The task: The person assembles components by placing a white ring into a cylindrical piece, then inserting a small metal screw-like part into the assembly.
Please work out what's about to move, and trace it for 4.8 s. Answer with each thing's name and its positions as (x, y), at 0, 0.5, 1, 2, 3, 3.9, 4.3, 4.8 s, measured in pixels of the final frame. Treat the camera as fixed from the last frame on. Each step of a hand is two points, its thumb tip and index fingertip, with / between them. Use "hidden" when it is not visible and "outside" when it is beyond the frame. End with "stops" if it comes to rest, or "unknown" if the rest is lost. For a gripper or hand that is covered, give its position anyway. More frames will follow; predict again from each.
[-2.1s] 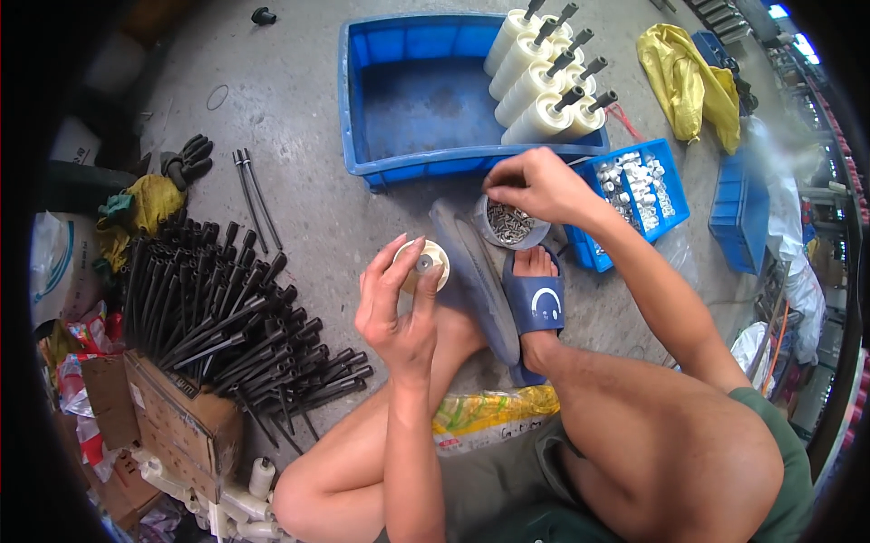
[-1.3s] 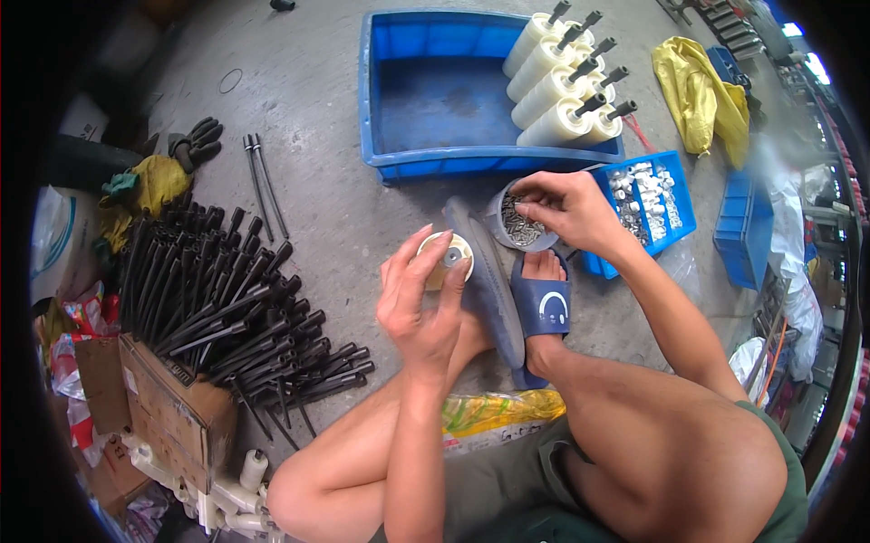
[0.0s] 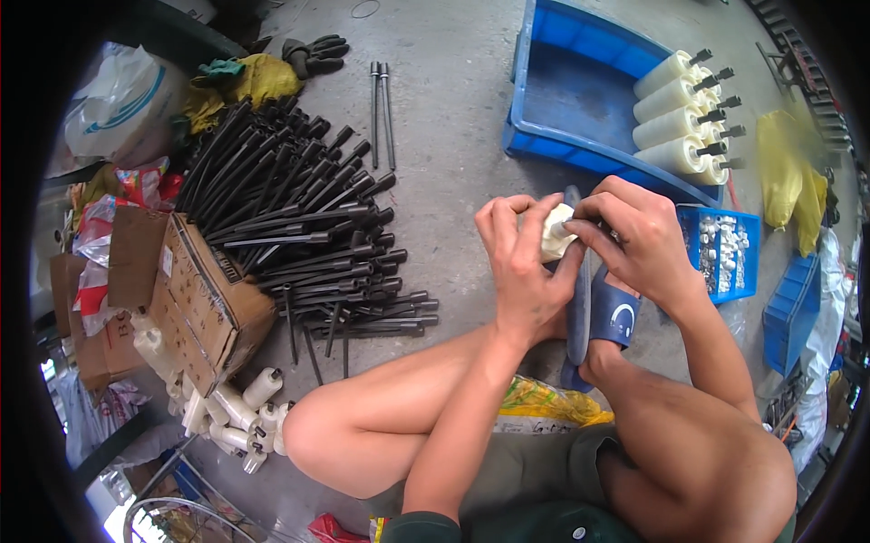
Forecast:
cream plastic roller: (673, 156) (673, 156) (673, 156) (673, 156) (664, 145) (589, 132) (690, 150) (517, 231)
left hand: (570, 243)/(561, 222) (566, 238)/(551, 209) (556, 243)/(533, 235) (499, 279)/(485, 251) (638, 177)/(623, 140) (558, 95)/(517, 105) (552, 171)/(512, 140) (517, 218)/(509, 191)
right hand: (578, 226)/(588, 216) (567, 236)/(588, 228) (585, 218)/(614, 229) (668, 260)/(671, 266) (656, 179)/(681, 154) (641, 154)/(633, 158) (700, 144)/(701, 128) (682, 227)/(681, 220)

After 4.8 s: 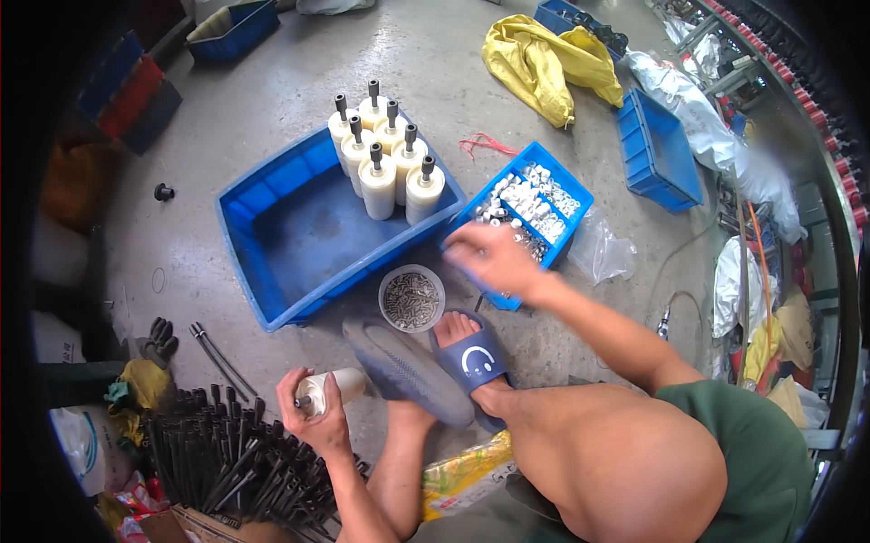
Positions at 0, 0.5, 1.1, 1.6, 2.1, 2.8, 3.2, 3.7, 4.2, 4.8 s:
cream plastic roller: (330, 390) (332, 392) (367, 380) (356, 387) (356, 384) (364, 377) (373, 366) (353, 382) (335, 391) (349, 394)
white plastic sleeve: hidden hidden hidden hidden hidden (490, 219) (356, 369) hidden hidden (339, 399)
left hand: (328, 378)/(304, 370) (337, 373)/(293, 381) (379, 368)/(333, 366) (381, 366)/(333, 364) (374, 365)/(330, 364) (377, 362)/(332, 361) (379, 362)/(332, 359) (380, 364)/(331, 359) (360, 372)/(323, 369) (350, 389)/(330, 384)
right hand: (452, 253)/(451, 245) (558, 221)/(559, 214) (358, 395)/(344, 382) (362, 390)/(358, 380) (525, 227)/(523, 215) (497, 217)/(485, 213) (362, 375)/(347, 363) (364, 399)/(351, 387) (346, 410)/(341, 396) (502, 275)/(509, 270)

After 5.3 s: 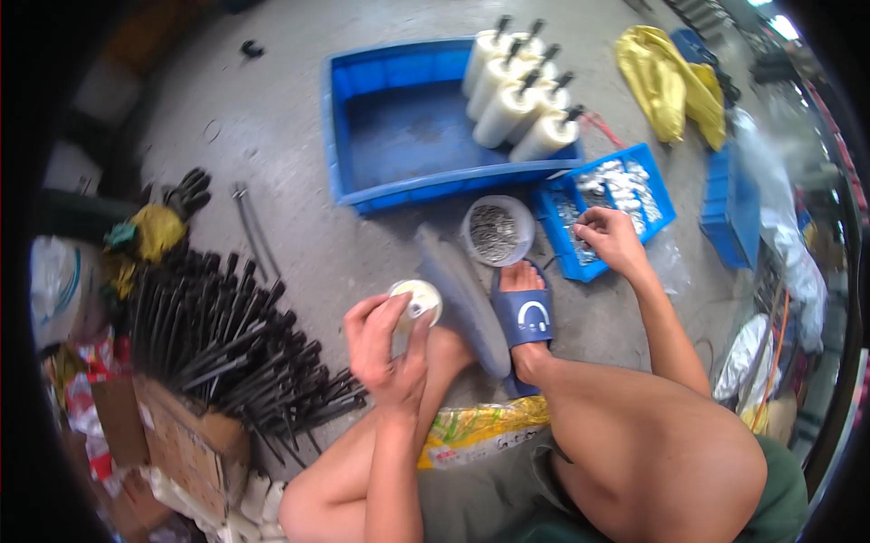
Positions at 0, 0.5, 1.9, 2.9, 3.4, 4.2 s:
cream plastic roller: (415, 304) (417, 281) (422, 282) (426, 281) (417, 280) (400, 289)
small metal washer: (576, 227) (429, 284) (427, 279) (432, 282) hidden hidden
left hand: (421, 312)/(408, 298) (438, 296)/(421, 277) (432, 286)/(420, 271) (435, 286)/(424, 268) (428, 293)/(419, 273) (416, 294)/(397, 281)
right hand: (574, 229)/(578, 229) (432, 285)/(438, 284) (500, 251)/(498, 243) (446, 282)/(441, 268) (443, 292)/(448, 273) (423, 296)/(430, 278)

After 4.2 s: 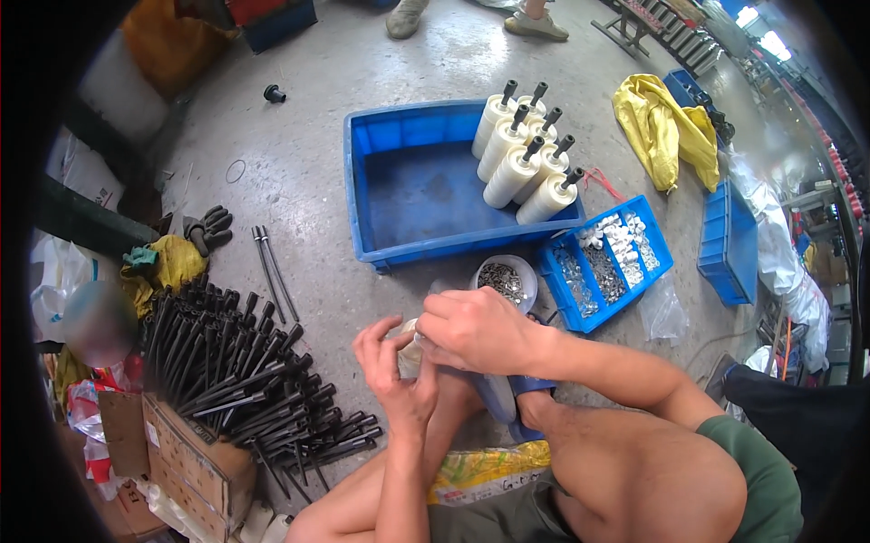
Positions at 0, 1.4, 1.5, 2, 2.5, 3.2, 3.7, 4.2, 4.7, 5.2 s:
cream plastic roller: (411, 342) (304, 408) (237, 439) hidden hidden hidden hidden hidden hidden hidden
cream plastic roller: (511, 176) (511, 176) (511, 176) (511, 176) (511, 176) (484, 185) (423, 182) (385, 312) (408, 341) (400, 355)
left hand: (425, 347)/(409, 335) (284, 422)/(271, 426) (215, 455)/(206, 461) unknown
right hand: (432, 349)/(439, 333) (490, 275)/(501, 281) (500, 254)/(506, 258) (522, 233)/(523, 233) (482, 241)/(493, 215) (482, 198)/(498, 188) (464, 162)/(466, 169) (391, 332)/(384, 312) (584, 268)/(583, 266) (631, 287)/(630, 281)

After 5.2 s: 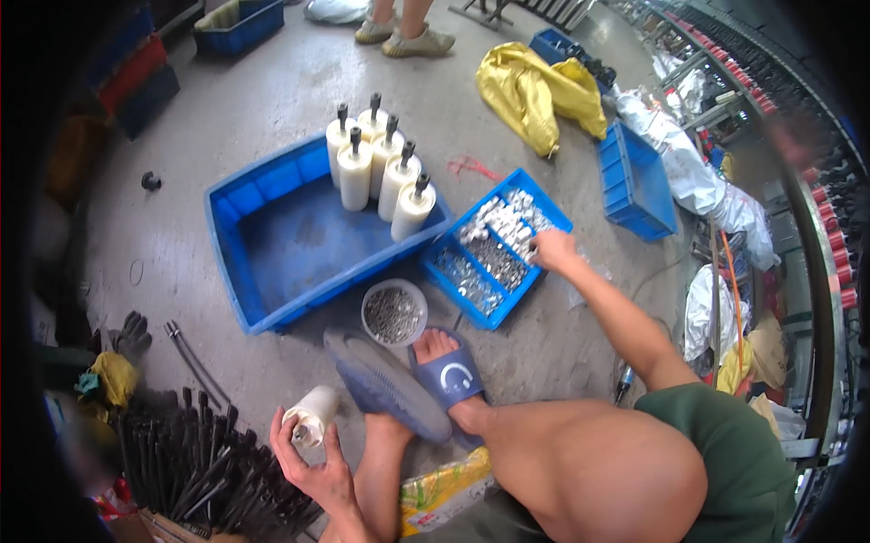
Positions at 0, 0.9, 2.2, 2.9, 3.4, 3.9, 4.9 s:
white plastic sleeve: hidden hidden hidden (328, 398) (310, 401) (316, 406) (296, 406)
left hand: (324, 427)/(294, 416) (315, 417)/(286, 402) (304, 414)/(291, 406) (328, 409)/(310, 400) (320, 407)/(303, 396) (319, 410)/(308, 394) (298, 401)/(284, 392)
right hand: (536, 259)/(534, 253) (308, 430)/(304, 418) (493, 223)/(494, 209) (340, 401)/(327, 385) (320, 406)/(309, 392) (305, 407)/(323, 386) (279, 394)/(285, 384)

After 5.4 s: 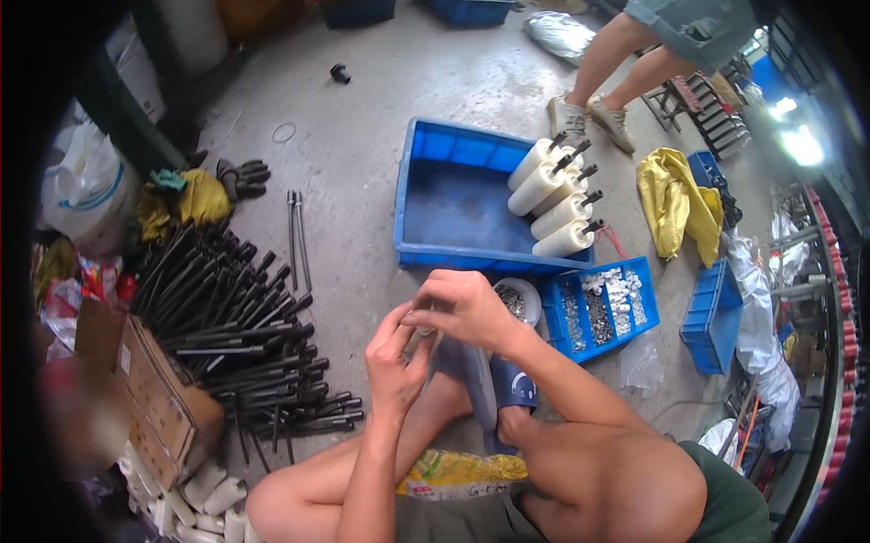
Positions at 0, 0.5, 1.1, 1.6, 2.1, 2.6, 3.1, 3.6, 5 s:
cream plastic roller: (415, 330) (415, 324) (438, 288) (421, 296) (398, 350) (420, 348) (417, 346) (422, 339) (365, 346)
white plastic sleeve: hidden hidden (456, 261) (440, 266) (388, 355) (423, 351) (421, 346) hidden (327, 350)
small metal washer: hidden hidden hidden hidden hidden (568, 306) (534, 309) (434, 343) (316, 342)
left hand: (427, 334)/(422, 312) (416, 328)/(408, 313) (456, 313)/(435, 284) (448, 267)/(437, 257) (396, 357)/(384, 347) (425, 359)/(418, 342) (424, 355)/(415, 335) (434, 357)/(428, 336) (320, 343)/(316, 339)
right hand: (411, 320)/(421, 307) (409, 314)/(421, 295) (500, 291)/(489, 288) (595, 299)/(593, 299) (567, 333)/(572, 330) (569, 307)/(574, 306) (532, 308)/(531, 313) (438, 344)/(443, 339) (442, 323)/(446, 312)

